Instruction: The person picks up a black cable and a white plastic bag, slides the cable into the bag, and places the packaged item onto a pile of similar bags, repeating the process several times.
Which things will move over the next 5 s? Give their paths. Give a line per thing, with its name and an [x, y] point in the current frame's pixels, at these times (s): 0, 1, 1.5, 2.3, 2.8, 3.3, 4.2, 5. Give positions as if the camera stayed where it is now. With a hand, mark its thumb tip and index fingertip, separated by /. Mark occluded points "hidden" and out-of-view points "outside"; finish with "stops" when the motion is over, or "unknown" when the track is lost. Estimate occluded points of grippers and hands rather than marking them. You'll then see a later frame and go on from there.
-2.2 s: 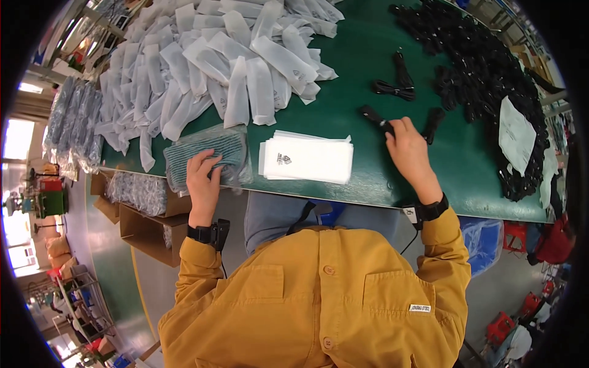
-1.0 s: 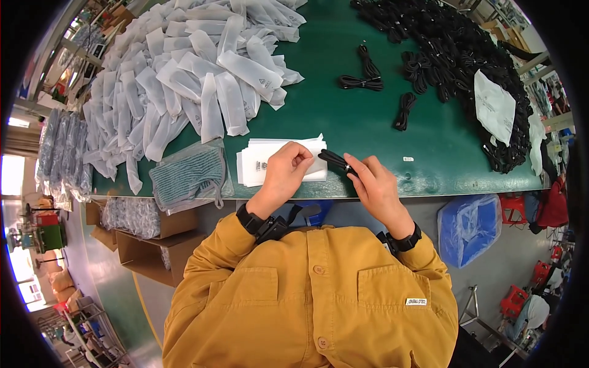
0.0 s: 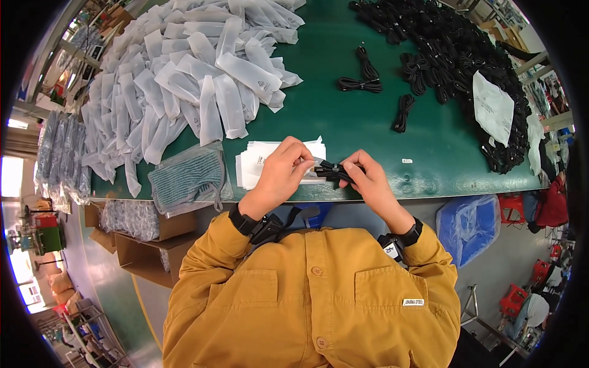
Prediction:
coiled black cable: [336, 172] [334, 185] [314, 162] hidden hidden hidden hidden hidden
coiled black cable: [403, 113] [403, 113] [403, 113] [368, 144] [340, 169] [335, 153] hidden hidden
coiled black cable: [360, 86] [360, 86] [360, 86] [360, 86] [360, 86] [360, 86] [357, 101] [340, 146]
white plastic bag: [283, 164] [293, 181] [310, 164] [234, 84] stops
white plastic bag: hidden hidden hidden [280, 163] [286, 166] [305, 163] [243, 85] [241, 59]
left hand: [310, 163]/[308, 161] [313, 173]/[312, 171] [309, 133]/[315, 136] [315, 168]/[313, 162] [309, 163]/[306, 161] [318, 156]/[313, 154] [221, 53]/[225, 55] [317, 167]/[314, 162]
right hand: [347, 161]/[345, 167] [343, 175]/[340, 177] [331, 161]/[331, 144] [372, 152]/[376, 138] [347, 174]/[345, 161] [336, 165]/[338, 145] [371, 115]/[367, 96] [348, 158]/[343, 131]

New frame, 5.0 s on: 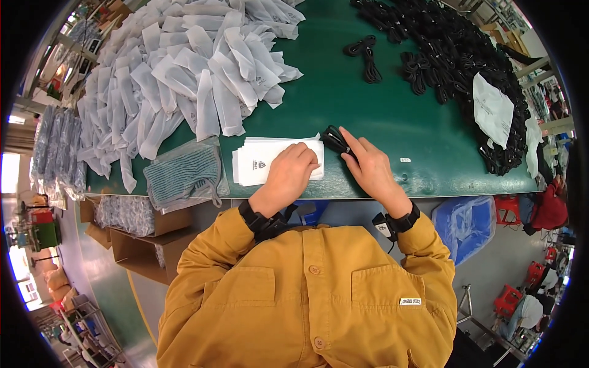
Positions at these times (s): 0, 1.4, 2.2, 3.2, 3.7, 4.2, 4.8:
coiled black cable: [339, 144] [353, 154] [338, 154] [328, 164] [320, 170] [316, 155] [303, 136]
white plastic bag: [278, 160] [271, 161] [273, 161] [275, 161] [272, 159] [271, 144] [279, 152]
left hand: [315, 164]/[312, 159] [294, 165]/[293, 162] [299, 160]/[297, 159] [297, 159]/[298, 158] [293, 159]/[290, 155] [294, 149]/[292, 147] [289, 126]/[289, 129]
right hand: [346, 156]/[342, 128] [352, 167]/[354, 154] [350, 154]/[349, 152] [352, 159]/[341, 172] [342, 178]/[330, 163] [331, 164]/[329, 147] [312, 150]/[314, 122]

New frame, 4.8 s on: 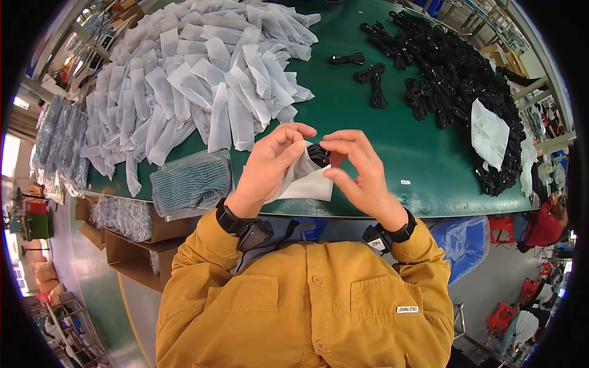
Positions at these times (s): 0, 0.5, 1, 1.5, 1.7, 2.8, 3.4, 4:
coiled black cable: [316, 156] [304, 158] [303, 152] hidden hidden hidden hidden hidden
white plastic bag: [296, 170] [296, 170] [301, 169] [309, 162] [303, 147] hidden hidden hidden
pile of white bagged cables: [195, 85] [195, 85] [195, 85] [195, 85] [195, 85] [191, 77] [195, 70] [198, 67]
left hand: [303, 146]/[302, 149] [302, 131]/[309, 135] [285, 125]/[300, 125] [294, 132]/[313, 130] [302, 140]/[312, 131] [258, 143]/[263, 95] [242, 118]/[245, 81] [236, 125]/[240, 87]
right hand: [323, 170]/[327, 144] [313, 163]/[311, 149] [320, 155]/[319, 147] [321, 144]/[323, 139] [310, 100]/[309, 97] [283, 119]/[267, 75] [264, 88]/[249, 59] [382, 55]/[395, 40]

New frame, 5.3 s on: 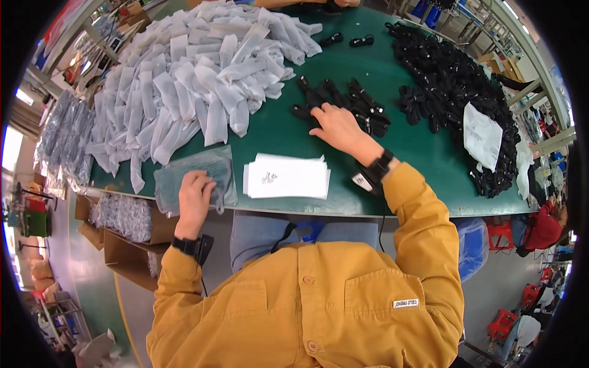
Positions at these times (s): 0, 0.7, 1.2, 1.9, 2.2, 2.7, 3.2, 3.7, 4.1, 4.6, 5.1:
coiled black cable: hidden [356, 166] [361, 159] [339, 177] [337, 188] hidden hidden hidden hidden hidden hidden
coiled black cable: [371, 98] [371, 98] [371, 98] [371, 98] [371, 98] [371, 98] [365, 144] [354, 164] [339, 176] [335, 176] [324, 187]
white plastic bag: [289, 177] [289, 177] [288, 176] [288, 175] [295, 173] [305, 159] [284, 109] stops
left hand: [212, 185]/[208, 176] [315, 179]/[315, 175] [307, 174]/[304, 172] [306, 170]/[304, 168] [315, 180]/[317, 178] [309, 143]/[312, 142] [311, 174]/[311, 163] [310, 174]/[307, 171] [309, 176]/[309, 173] [306, 183]/[306, 179] [301, 177]/[300, 176]
right hand: [318, 127]/[317, 111] [358, 177]/[355, 170] [354, 170]/[357, 159] [350, 177]/[348, 175] [349, 181]/[338, 184] [324, 173]/[324, 159] [368, 153]/[371, 143] [352, 174]/[351, 154] [348, 188]/[344, 168] [343, 189]/[339, 169] [336, 195]/[330, 179]

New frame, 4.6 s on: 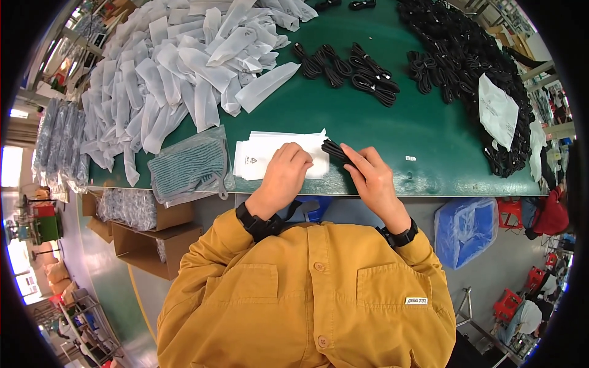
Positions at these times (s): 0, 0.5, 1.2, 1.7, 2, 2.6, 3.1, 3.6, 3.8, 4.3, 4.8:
coiled black cable: [339, 153] [328, 165] [318, 141] hidden hidden hidden hidden hidden hidden hidden hidden
coiled black cable: [375, 88] [375, 88] [375, 88] [375, 88] [372, 86] [347, 145] [347, 171] [321, 140] hidden hidden hidden
coiled black cable: hidden hidden hidden hidden hidden [380, 79] [380, 79] [380, 79] [380, 79] [362, 106] [342, 163]
white plastic bag: [283, 156] [287, 158] [307, 146] [319, 133] [244, 52] [256, 48] stops
white plastic bag: hidden hidden hidden hidden [289, 154] [287, 157] [296, 144] [316, 146] [294, 117] [251, 77] [251, 77]
left hand: [307, 161]/[308, 157] [302, 155]/[301, 154] [311, 122]/[312, 123] [297, 90]/[308, 91] [257, 91]/[254, 80] [308, 154]/[306, 152] [318, 162]/[316, 161] [311, 118]/[316, 119] [263, 91]/[272, 86] [314, 164]/[314, 158] [306, 155]/[304, 152]
right hand: [349, 167]/[344, 146] [341, 174]/[333, 157] [333, 160]/[338, 134] [338, 112]/[335, 102] [378, 98]/[379, 86] [352, 151]/[353, 138] [341, 171]/[336, 160] [334, 142]/[331, 130] [346, 109]/[345, 99] [369, 117]/[374, 110] [358, 174]/[360, 163]

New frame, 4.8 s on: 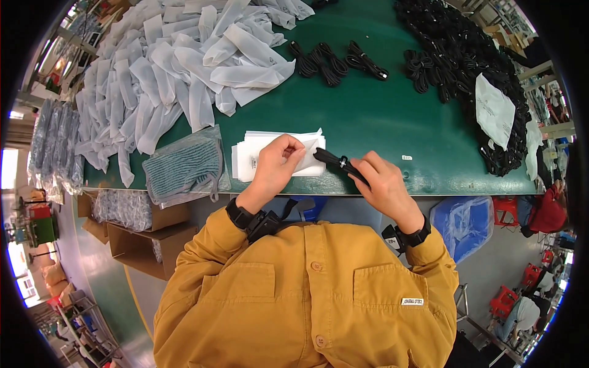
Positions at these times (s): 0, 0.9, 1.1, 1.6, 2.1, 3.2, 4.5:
coiled black cable: [339, 163] [327, 156] [328, 157] [311, 142] hidden hidden hidden
coiled black cable: [302, 60] [302, 60] [302, 60] [302, 60] [302, 60] [344, 144] [311, 118]
white plastic bag: [283, 155] [297, 152] [296, 151] [299, 153] [312, 144] [224, 88] [224, 88]
white plastic bag: hidden hidden hidden hidden hidden [282, 155] [294, 141]
left hand: [302, 154]/[300, 151] [303, 134]/[302, 138] [303, 130]/[302, 134] [299, 115]/[312, 116] [289, 106]/[304, 108] [309, 160]/[306, 156] [296, 106]/[306, 108]
right hand: [354, 173]/[357, 163] [337, 161]/[345, 153] [339, 161]/[345, 153] [316, 151]/[316, 133] [326, 125]/[327, 121] [353, 151]/[350, 140] [322, 136]/[319, 111]

